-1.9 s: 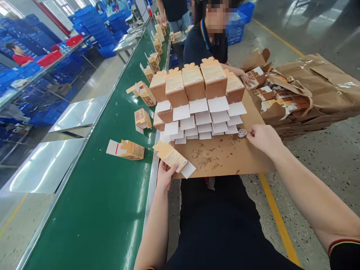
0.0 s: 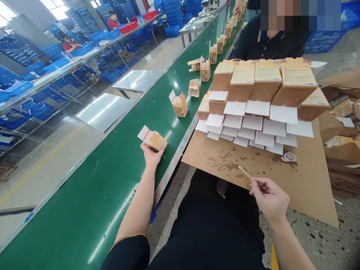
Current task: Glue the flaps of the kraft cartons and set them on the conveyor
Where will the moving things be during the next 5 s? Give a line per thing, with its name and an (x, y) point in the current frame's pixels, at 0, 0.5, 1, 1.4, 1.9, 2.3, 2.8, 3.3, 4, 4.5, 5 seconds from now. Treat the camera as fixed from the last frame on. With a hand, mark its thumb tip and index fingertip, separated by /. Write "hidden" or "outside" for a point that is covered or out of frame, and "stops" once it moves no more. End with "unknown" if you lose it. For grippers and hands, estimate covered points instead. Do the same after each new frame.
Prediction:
cotton glue swab: (245, 173) (265, 176) (293, 184) (294, 163) (285, 161) (217, 173) (238, 173) (248, 180) (258, 175) (280, 176) (292, 161)
kraft carton: (154, 140) (165, 126) stops
kraft carton: (205, 106) (205, 106) (194, 100) (198, 146) (206, 147) (207, 147) (211, 155) (178, 139) (167, 118) stops
kraft carton: (223, 77) (223, 77) (223, 77) (223, 77) (223, 77) (223, 77) (223, 77) (223, 77) (223, 77) (215, 62) (191, 143)
left hand: (166, 147)/(149, 142) (182, 107)/(179, 106) (192, 103)/(190, 104) (194, 150)/(189, 138) (206, 154)/(198, 143) (208, 154)/(198, 142) (212, 166)/(199, 152) (182, 146)/(166, 139) (182, 78)/(180, 79) (202, 59)/(201, 65) (193, 151)/(187, 137)
right hand: (250, 178)/(250, 182) (272, 183)/(269, 186) (300, 190)/(293, 193) (297, 169)/(296, 173) (284, 168)/(280, 171) (220, 176)/(219, 182) (243, 180)/(240, 184) (252, 185)/(249, 191) (264, 183)/(261, 187) (286, 185)/(281, 188) (293, 159)/(295, 169)

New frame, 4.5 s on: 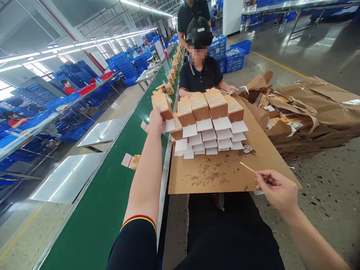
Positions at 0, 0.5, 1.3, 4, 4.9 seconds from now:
cotton glue swab: (248, 167) (253, 150) (205, 186) (252, 149) (207, 184)
kraft carton: (162, 105) (171, 172) (177, 170) (148, 148) (148, 148)
kraft carton: (177, 127) (177, 127) (177, 127) (162, 152) (184, 169)
left hand: (154, 104)/(155, 107) (176, 179)/(167, 167) (186, 178)/(174, 170) (162, 155)/(161, 146) (191, 176)/(180, 168)
right hand: (254, 173)/(255, 177) (252, 148)/(257, 155) (210, 187)/(211, 193) (250, 148)/(257, 155) (212, 186)/(212, 192)

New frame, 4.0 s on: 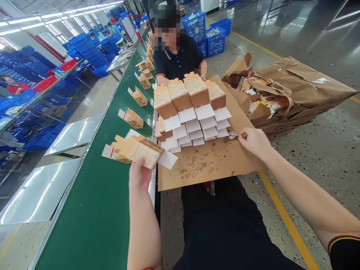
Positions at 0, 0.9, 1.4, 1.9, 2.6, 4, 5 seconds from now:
cotton glue swab: (237, 135) (197, 175) (210, 171) (213, 166) (235, 161) (196, 179) (218, 168)
kraft carton: (142, 151) (167, 165) (177, 167) (120, 181) (124, 134) stops
kraft carton: (160, 129) (160, 129) (160, 129) (160, 129) hidden (173, 162) (127, 176)
left hand: (144, 153)/(143, 143) (180, 170)/(169, 163) (189, 175)/(179, 166) (132, 179)/(117, 184) unknown
right hand: (235, 134)/(242, 140) (202, 176)/(203, 182) (216, 172)/(217, 177) (218, 168)/(220, 174) (241, 165)/(241, 168) (201, 180)/(202, 186) (223, 171)/(225, 177)

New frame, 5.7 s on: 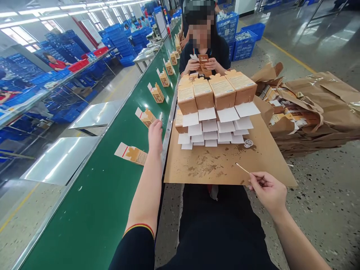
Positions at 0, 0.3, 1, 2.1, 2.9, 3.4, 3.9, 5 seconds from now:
cotton glue swab: (244, 169) (254, 171) hidden (221, 172) (234, 171) (245, 169) hidden (244, 149)
kraft carton: (180, 121) (181, 124) (178, 159) (189, 165) (136, 169) (158, 133) stops
kraft carton: hidden hidden hidden hidden hidden hidden (165, 138) (181, 159)
left hand: (159, 124)/(158, 123) (184, 117)/(183, 119) (184, 167)/(177, 157) (197, 177)/(181, 166) (150, 169)/(130, 169) (135, 167)/(122, 163) (169, 129)/(168, 132) (188, 167)/(176, 156)
right hand: (249, 173)/(248, 177) (260, 176)/(258, 180) unknown

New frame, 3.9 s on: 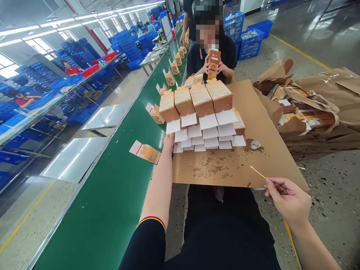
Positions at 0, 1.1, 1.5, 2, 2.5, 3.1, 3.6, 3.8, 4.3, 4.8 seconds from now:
cotton glue swab: hidden (251, 151) (203, 177) (226, 174) (235, 173) (228, 172) (258, 172) (254, 169) (257, 173) (264, 146)
kraft carton: (171, 139) (186, 160) (187, 160) (190, 164) (168, 161) (142, 157) (160, 116) stops
kraft carton: (169, 106) (169, 106) (169, 106) (169, 106) (169, 106) (169, 106) (169, 106) (169, 106) (171, 104) (139, 123)
left hand: (174, 130)/(174, 133) (193, 168)/(181, 157) (193, 168)/(182, 158) (197, 173)/(182, 162) unknown

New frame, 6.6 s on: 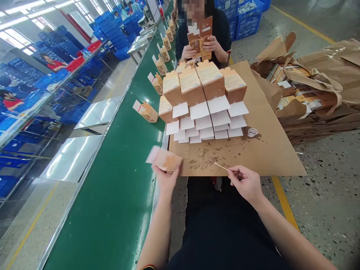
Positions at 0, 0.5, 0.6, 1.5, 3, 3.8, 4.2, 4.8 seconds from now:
cotton glue swab: (221, 167) (232, 160) (232, 159) (208, 170) (220, 165) (237, 160) (239, 161) (211, 167)
kraft carton: (160, 155) (134, 154) stops
kraft carton: (166, 109) (166, 109) (166, 109) (176, 154) (131, 165) (135, 153) stops
kraft carton: hidden hidden hidden (173, 117) (173, 117) (173, 117) (173, 118) (171, 154)
right hand: (225, 169)/(227, 176) (235, 163)/(237, 168) (236, 162)/(238, 168) (215, 172)/(216, 178) (225, 167)/(227, 172) (242, 163)/(241, 167) (246, 165)/(245, 169) (217, 170)/(219, 175)

